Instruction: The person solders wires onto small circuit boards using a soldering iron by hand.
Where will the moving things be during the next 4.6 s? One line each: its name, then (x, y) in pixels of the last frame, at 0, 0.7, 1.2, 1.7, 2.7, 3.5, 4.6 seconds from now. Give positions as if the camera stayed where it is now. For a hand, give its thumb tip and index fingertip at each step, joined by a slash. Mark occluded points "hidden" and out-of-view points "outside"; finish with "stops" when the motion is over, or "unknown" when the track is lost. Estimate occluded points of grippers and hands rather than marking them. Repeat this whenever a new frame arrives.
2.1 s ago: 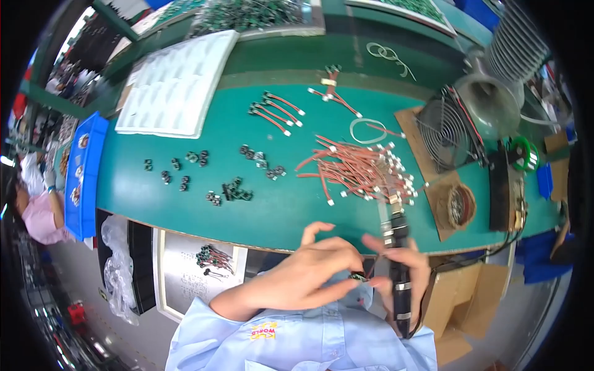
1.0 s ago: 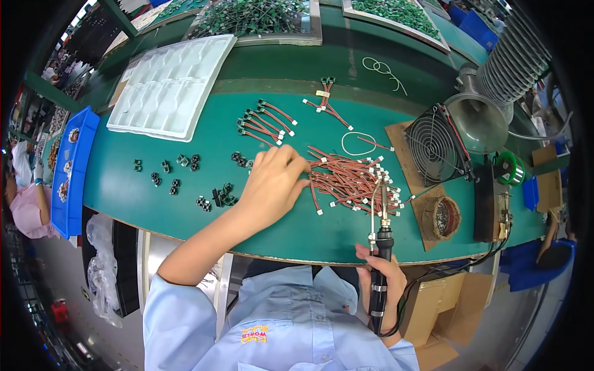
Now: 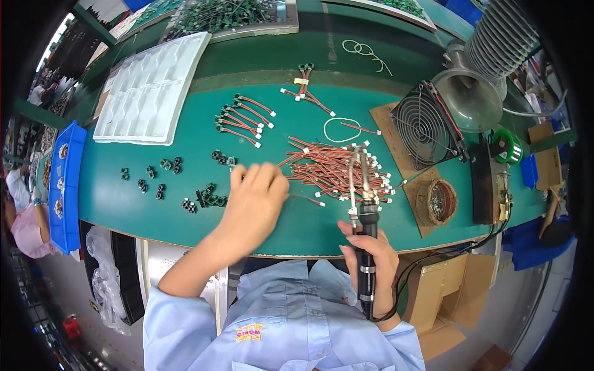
black soldering iron: (368, 230) (344, 232) (354, 229) (378, 219) (378, 222) (352, 230) (349, 232)
red wire with white connector: (304, 197) (317, 252) (323, 254) (346, 242) (346, 243) (319, 269) (320, 271)
small green circuit board: (249, 176) (249, 176) (249, 176) (251, 178) (295, 227) (307, 264) (308, 267)
left hand: (284, 194)/(287, 190) (310, 254)/(307, 255) (312, 256)/(310, 255) (251, 184)/(250, 173) (289, 234)/(295, 221) (302, 264)/(309, 249) (305, 266)/(308, 251)
right hand: (339, 247)/(346, 234) (326, 255)/(329, 240) (329, 257)/(344, 245) (345, 248)/(369, 233) (345, 248)/(372, 231) (320, 275)/(346, 253) (324, 274)/(341, 258)

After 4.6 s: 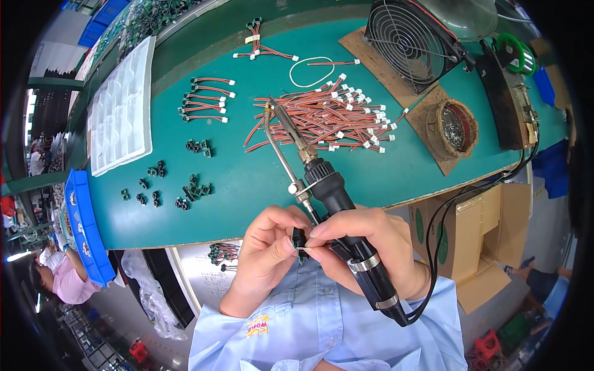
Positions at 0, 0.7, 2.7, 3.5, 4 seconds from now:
right hand: (316, 251)/(322, 232) (318, 249)/(324, 227) (326, 249)/(332, 225) (325, 253)/(332, 220) (325, 252)/(332, 219)

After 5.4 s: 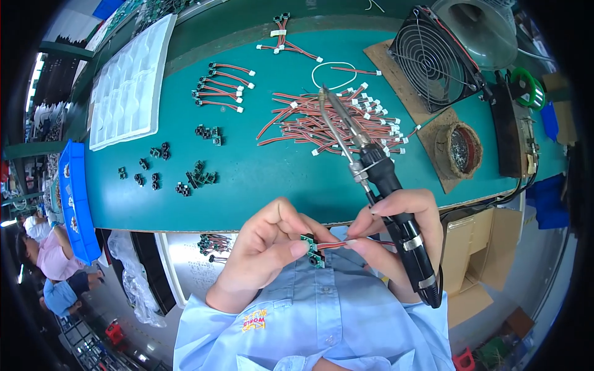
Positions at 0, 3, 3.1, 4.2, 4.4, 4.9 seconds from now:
black soldering iron: (382, 181) (370, 253) (370, 253) (443, 216) (393, 175) (362, 134)
red wire with white connector: (353, 243) (320, 167) (320, 167) (344, 200) (320, 187) (316, 186)
small green circuit board: (313, 250) (299, 193) (299, 193) (307, 217) (295, 200) (289, 193)
left hand: (305, 248)/(301, 234) (300, 202)/(284, 193) (300, 203)/(284, 194) (298, 211)/(292, 203) (294, 207)/(288, 199) (288, 195)/(278, 177)
right hand: (346, 252)/(377, 212) (361, 280)/(371, 259) (361, 280)/(371, 259) (420, 226)/(443, 210) (372, 193)/(374, 171) (350, 157)/(339, 140)

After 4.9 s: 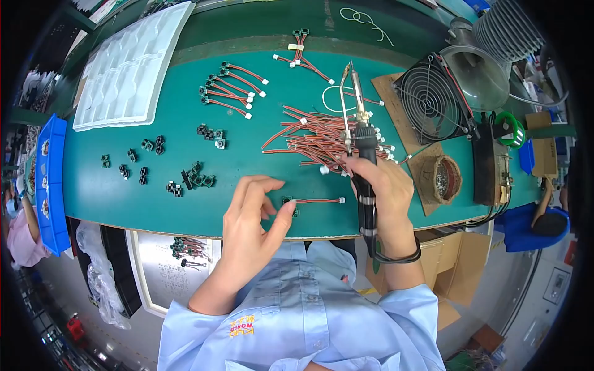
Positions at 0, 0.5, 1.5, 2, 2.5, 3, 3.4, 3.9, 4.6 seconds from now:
black soldering iron: (366, 158) (412, 190) (380, 202) (373, 200) (368, 199) (358, 203) (349, 206) (361, 190) (371, 208)
red wire with white connector: (319, 200) (319, 200) (319, 200) (319, 200) (319, 200) (319, 200) (319, 200) (326, 203) (350, 228)
small green circuit board: (290, 205) (291, 203) (291, 203) (291, 203) (291, 203) (291, 203) (291, 203) (296, 218) (321, 239)
red wire with white connector: (336, 168) (340, 202) (335, 223) (334, 230) (337, 231) (330, 238) (322, 242) (333, 224) (347, 253)
left hand: (289, 206)/(281, 188) (329, 232)/(327, 223) (318, 229)/(316, 226) (322, 227)/(324, 227) (326, 233)/(325, 227) (318, 240)/(318, 237) (301, 243)/(304, 238) (295, 227)/(294, 212) (308, 237)/(319, 220)
right hand: (351, 176)/(345, 161) (364, 208)/(401, 190) (339, 235)/(354, 214) (340, 238)/(358, 212) (346, 243)/(357, 213) (344, 245)/(348, 216) (334, 243)/(348, 217) (335, 230)/(358, 201) (334, 259)/(371, 230)

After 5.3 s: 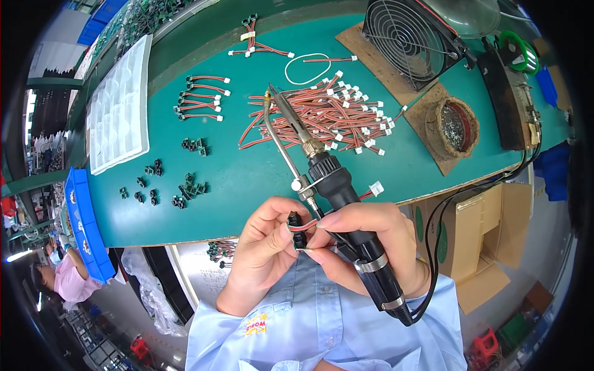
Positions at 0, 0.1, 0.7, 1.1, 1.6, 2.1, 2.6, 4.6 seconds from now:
black soldering iron: (338, 190) (338, 190) (333, 188) (332, 189) (332, 188) (332, 183) (372, 173) (365, 247)
red wire with white connector: (320, 219) (321, 219) (319, 221) (321, 224) (322, 224) (316, 225) (297, 186) (265, 163)
small green circuit board: (297, 231) (298, 231) (297, 231) (300, 235) (299, 237) (295, 237) (280, 221) (265, 195)
red wire with white connector: (318, 248) (319, 247) (316, 248) (315, 249) (317, 248) (317, 246) (335, 210) (310, 167)
left hand: (281, 229)/(296, 208) (282, 230)/(297, 208) (285, 235)/(293, 209) (289, 241)/(290, 215) (290, 243)/(286, 218) (291, 243)/(284, 219) (284, 226)/(271, 209) (274, 200)/(260, 189)
right hand: (314, 251)/(332, 220) (314, 251)/(332, 219) (318, 250)/(330, 211) (321, 253)/(327, 209) (327, 253)/(329, 205) (325, 249)/(327, 203) (325, 238)/(348, 184) (357, 277)/(364, 253)

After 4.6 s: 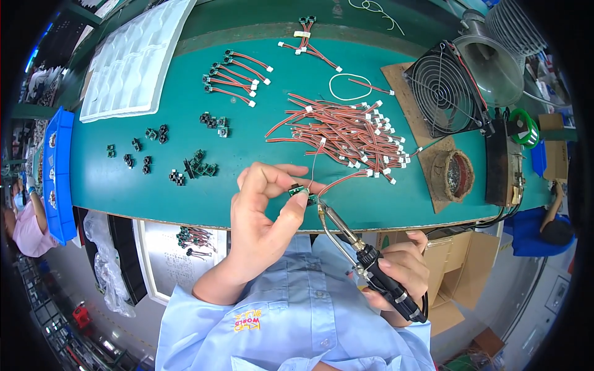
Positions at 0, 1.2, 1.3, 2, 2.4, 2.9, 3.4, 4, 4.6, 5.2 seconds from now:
black soldering iron: (369, 261) (373, 264) (373, 264) (446, 253) (444, 245) (376, 217) (396, 219) (387, 223) (356, 212) (362, 209)
red wire with white connector: (314, 164) (318, 168) (318, 166) (331, 178) (346, 210) (352, 244) (250, 59) (256, 59) stops
small green circuit board: (303, 195) (307, 198) (307, 199) (303, 205) (307, 235) (329, 253) (224, 55) (229, 59) stops
red wire with white connector: (343, 179) (350, 184) (350, 183) (360, 203) (369, 246) (355, 250) (254, 68) (250, 51) stops
red wire with white connector: (290, 140) (290, 140) (290, 140) (290, 140) (290, 140) (290, 140) (290, 140) (286, 148) (304, 232) (331, 230)
left hand: (298, 201)/(290, 187) (306, 204)/(296, 191) (306, 205)/(296, 192) (296, 201)/(292, 189) (299, 229)/(298, 209) (324, 257)/(331, 250) (223, 60)/(218, 61) (256, 154)/(257, 147) (299, 238)/(307, 228) (296, 223)/(299, 219)
right hand: (357, 287)/(370, 266) (358, 290)/(374, 268) (359, 291)/(373, 269) (423, 254)/(445, 238) (425, 247)/(450, 233) (340, 252)/(354, 227) (359, 236)/(375, 218) (358, 240)/(372, 222) (324, 243)/(329, 223) (335, 236)/(348, 209)

